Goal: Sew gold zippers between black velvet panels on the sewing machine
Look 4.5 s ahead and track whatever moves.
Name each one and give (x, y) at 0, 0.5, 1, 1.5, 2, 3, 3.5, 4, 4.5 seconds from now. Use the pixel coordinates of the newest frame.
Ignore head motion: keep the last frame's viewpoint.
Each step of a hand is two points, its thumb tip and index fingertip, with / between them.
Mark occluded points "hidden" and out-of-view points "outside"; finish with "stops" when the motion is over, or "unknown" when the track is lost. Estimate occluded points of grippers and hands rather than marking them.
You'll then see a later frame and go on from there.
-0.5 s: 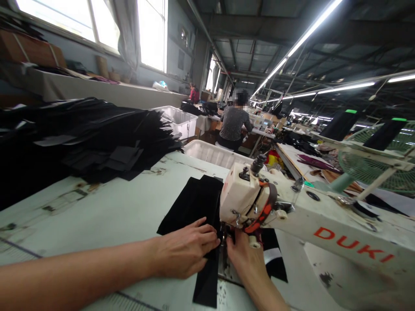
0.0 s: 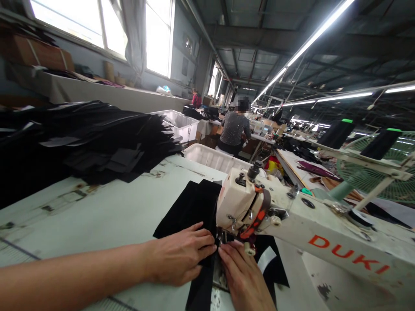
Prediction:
joined black velvet panels with gold zipper: (215, 239) (216, 235) (215, 237) (216, 236) (216, 236) (216, 232) (142, 229) outside outside
left hand: (202, 268)/(220, 254) (206, 256)/(221, 248) (208, 244)/(220, 248) (205, 248)/(221, 251) (205, 250)/(223, 249) (208, 236)/(218, 232) (138, 264)/(147, 229) outside outside/(150, 289)
right hand: (234, 266)/(218, 252) (225, 260)/(219, 245) (222, 263)/(217, 245) (223, 261)/(217, 244) (226, 258)/(220, 240) (244, 247)/(241, 243) (244, 301)/(242, 290) outside outside

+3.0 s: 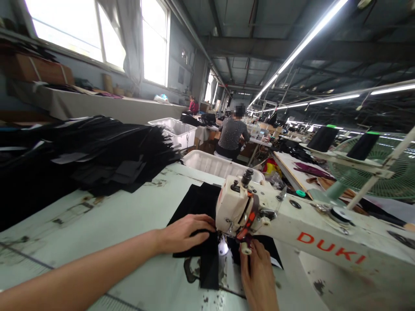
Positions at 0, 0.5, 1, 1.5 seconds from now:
joined black velvet panels with gold zipper: (216, 236) (147, 237) outside outside
left hand: (208, 240)/(218, 235) (145, 270)/(152, 236) outside outside/(158, 290)
right hand: (243, 248)/(240, 245) (243, 298)/(242, 289) outside outside

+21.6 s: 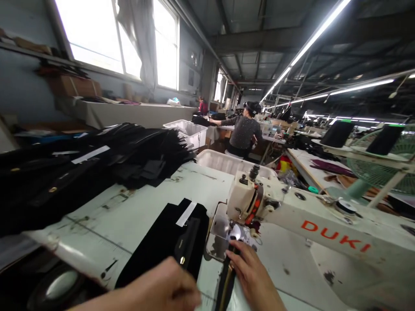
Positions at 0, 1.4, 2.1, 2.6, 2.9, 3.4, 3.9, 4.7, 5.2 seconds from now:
black velvet panel with white label: (170, 248) (200, 248) (200, 248) (202, 244) (202, 241) (204, 237) (203, 238) (194, 252) (193, 247)
gold zipper with black tape: (226, 281) (231, 271) (231, 271) (230, 263) (231, 261) (232, 257) (231, 257) (228, 279) (244, 263)
left hand: (200, 251)/(201, 249) (221, 276)/(235, 245) (219, 278)/(236, 244) (217, 270)/(234, 240) (219, 263)/(235, 235) (218, 257)/(236, 232) (215, 256)/(234, 230) (198, 308)/(218, 288) (207, 277)/(220, 259)
right hand: (234, 261)/(225, 252) (235, 268)/(229, 258) (235, 269)/(229, 258) (234, 260)/(230, 243) (234, 254)/(231, 237) (235, 252)/(232, 235) (238, 254)/(232, 236) outside/(221, 300) (267, 289)/(259, 285)

